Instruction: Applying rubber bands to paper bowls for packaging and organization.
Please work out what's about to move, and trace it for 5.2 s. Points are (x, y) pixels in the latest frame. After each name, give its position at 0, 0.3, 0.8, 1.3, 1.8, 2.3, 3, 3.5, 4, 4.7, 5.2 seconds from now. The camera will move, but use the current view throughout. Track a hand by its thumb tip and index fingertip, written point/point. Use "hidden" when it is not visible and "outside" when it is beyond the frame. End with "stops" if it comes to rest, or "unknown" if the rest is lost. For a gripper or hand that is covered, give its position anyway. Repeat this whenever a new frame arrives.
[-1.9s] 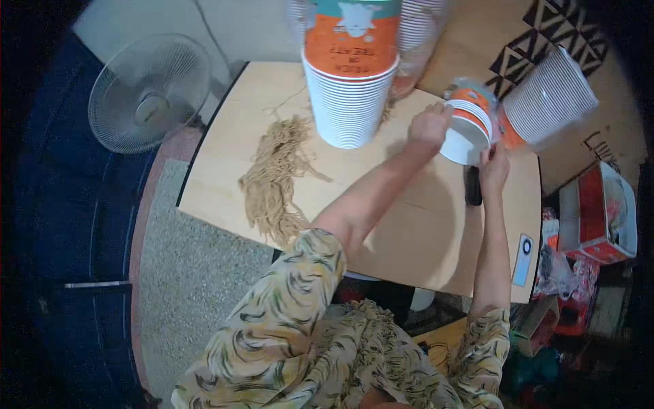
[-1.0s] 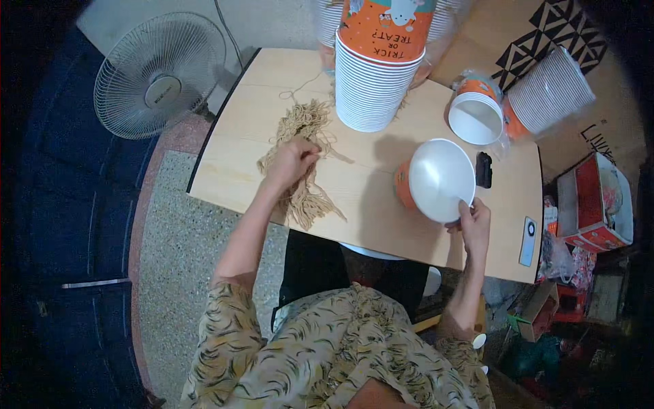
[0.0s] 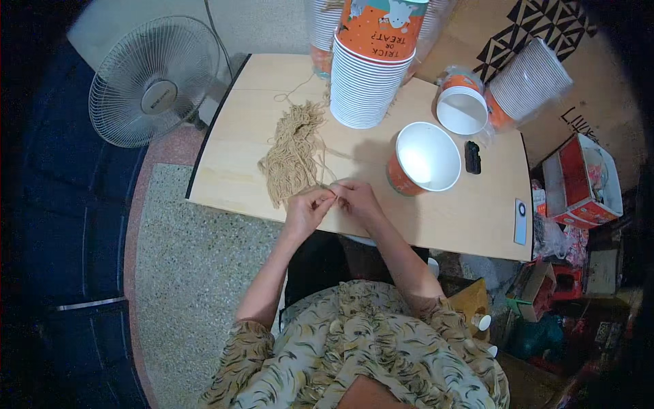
orange paper bowl with white interior: (424, 158) (424, 158) (424, 158) (424, 158) (424, 158) (424, 158) (424, 158) (424, 158) (426, 159) (415, 180) (418, 181)
strand of tan twine: (331, 191) (343, 191) (409, 230) (409, 241) (403, 243) (429, 243) (429, 248) (409, 256) (438, 250) (440, 209) (439, 212)
left hand: (331, 200)/(332, 195) (314, 189)/(315, 184) (366, 220)/(371, 219) (402, 219)/(406, 218) (394, 227)/(394, 225) (427, 238)/(424, 240) (428, 248)/(425, 251) (407, 253)/(400, 259) (413, 193)/(425, 183) (427, 212)/(438, 193) (430, 219)/(442, 204)
right hand: (336, 186)/(334, 193) (376, 193)/(369, 196) (448, 239)/(446, 236) (416, 257)/(415, 256) (413, 256)/(427, 241) (432, 250)/(431, 241) (432, 255)/(430, 251) (418, 265)/(417, 259) (440, 249)/(439, 248) (443, 216)/(444, 217) (441, 217)/(442, 219)

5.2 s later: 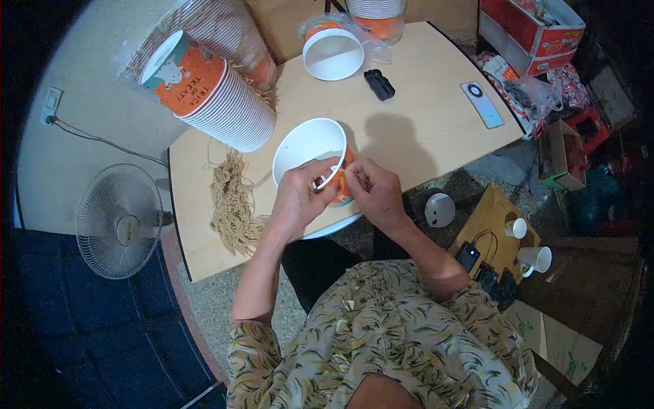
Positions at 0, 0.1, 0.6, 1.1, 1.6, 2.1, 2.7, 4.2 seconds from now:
orange paper bowl with white interior: (313, 156) (315, 157) (316, 157) (321, 156) (315, 159) (308, 161) (301, 166) (306, 164)
strand of tan twine: (343, 171) (345, 172) (349, 178) (355, 176) (344, 169) (349, 166) (335, 182) (354, 150)
left hand: (334, 185)/(338, 162) (337, 186)/(342, 168) (345, 189)/(341, 183) (345, 183)/(346, 182) (337, 168)/(338, 167) (343, 190)/(333, 185) (281, 172)/(275, 159) (344, 155)/(351, 158)
right hand: (348, 174)/(353, 174) (349, 175)/(354, 174) (359, 172)/(356, 161) (360, 169)/(355, 163) (353, 164)/(347, 159) (355, 159)/(354, 156) (341, 168)/(337, 168) (360, 145)/(357, 144)

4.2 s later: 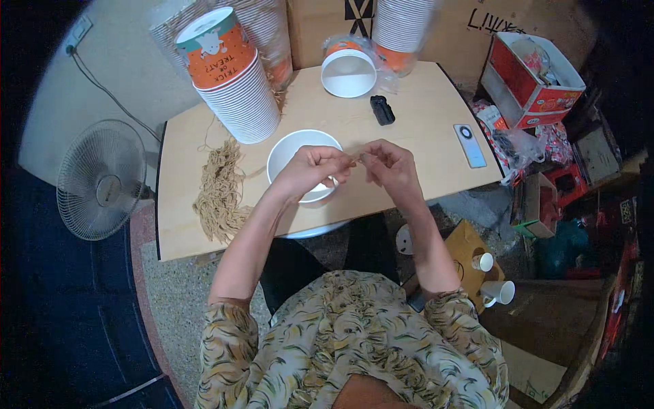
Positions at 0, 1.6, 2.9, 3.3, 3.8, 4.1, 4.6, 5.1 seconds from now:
strand of tan twine: (356, 160) (341, 171) (331, 177) stops
left hand: (346, 161)/(350, 166) (332, 177)/(338, 171) (326, 178)/(325, 174) (323, 173)/(324, 165) (325, 175)/(327, 169) (327, 176)/(327, 172) stops
right hand: (363, 155)/(360, 154) (347, 158)/(345, 159) (337, 169)/(334, 171) stops

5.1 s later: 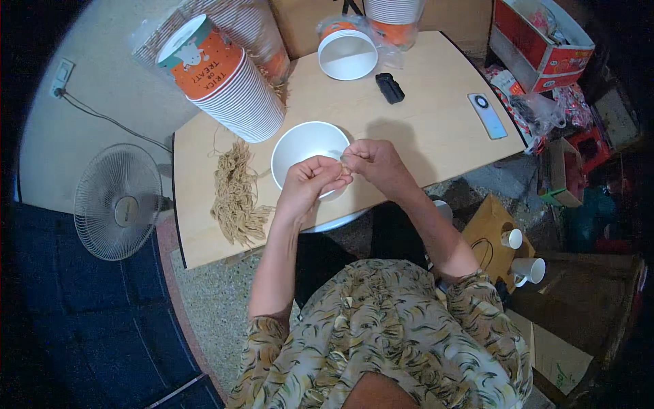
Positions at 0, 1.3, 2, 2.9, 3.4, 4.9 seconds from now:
left hand: (336, 166)/(341, 167) (345, 167)/(348, 166) (342, 168)/(344, 168) (347, 173)/(350, 166) (342, 169)/(338, 159) (335, 169)/(337, 165)
right hand: (346, 159)/(345, 161) (350, 158)/(351, 161) (367, 149)/(368, 149) (349, 148)/(344, 151) (343, 154)/(342, 158) (350, 171)/(351, 167)

